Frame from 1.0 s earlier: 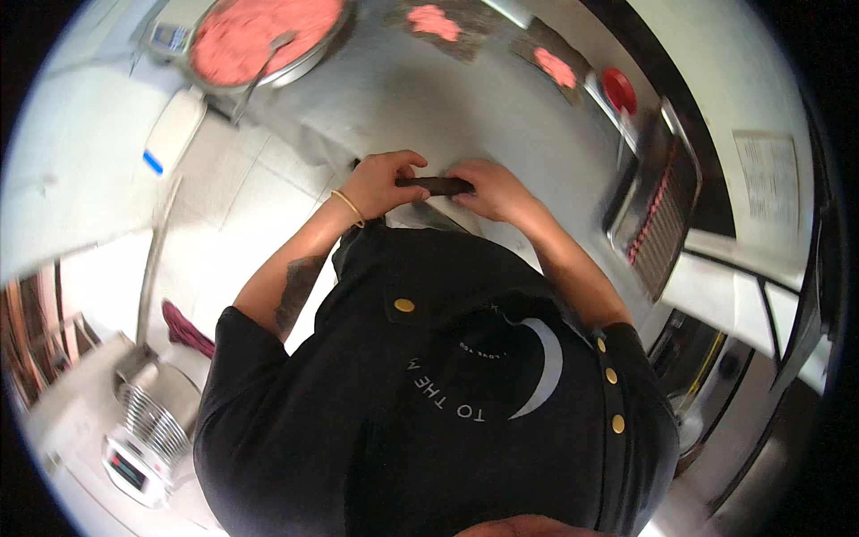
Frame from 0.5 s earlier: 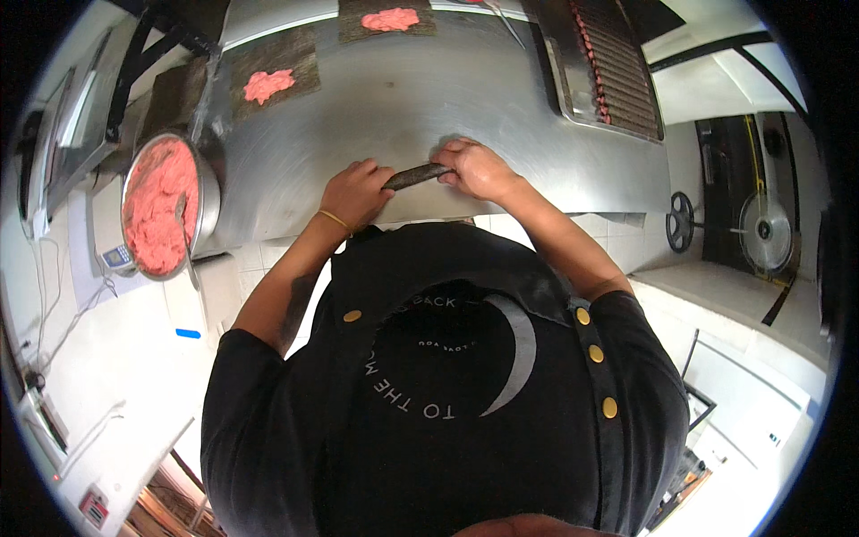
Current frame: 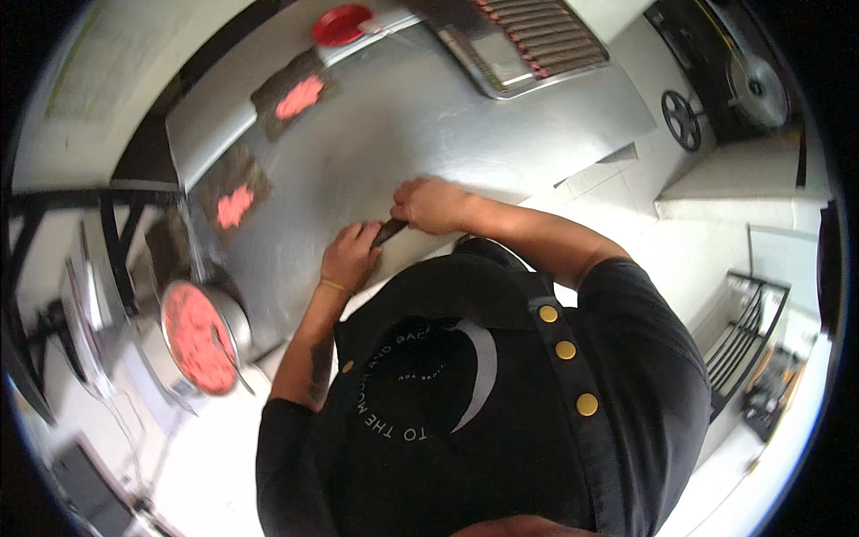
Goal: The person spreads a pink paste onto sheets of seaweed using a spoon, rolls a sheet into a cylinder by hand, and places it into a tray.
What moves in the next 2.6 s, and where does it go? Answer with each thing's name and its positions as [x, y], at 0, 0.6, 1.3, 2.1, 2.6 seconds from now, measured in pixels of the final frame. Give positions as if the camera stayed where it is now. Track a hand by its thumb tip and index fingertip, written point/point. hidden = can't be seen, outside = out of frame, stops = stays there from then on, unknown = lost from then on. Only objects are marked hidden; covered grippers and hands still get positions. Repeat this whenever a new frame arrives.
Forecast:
dark filled seaweed roll: [389, 230] [455, 46] [471, 63] [473, 59] [473, 67]
left hand: [378, 251]/[378, 227] [432, 35]/[450, 33] [454, 47]/[469, 51] [476, 23]/[489, 30] [466, 53]/[472, 57]
right hand: [408, 222]/[405, 215] [469, 70]/[475, 67] [481, 83]/[490, 77] [494, 75]/[492, 77] [480, 77]/[485, 74]

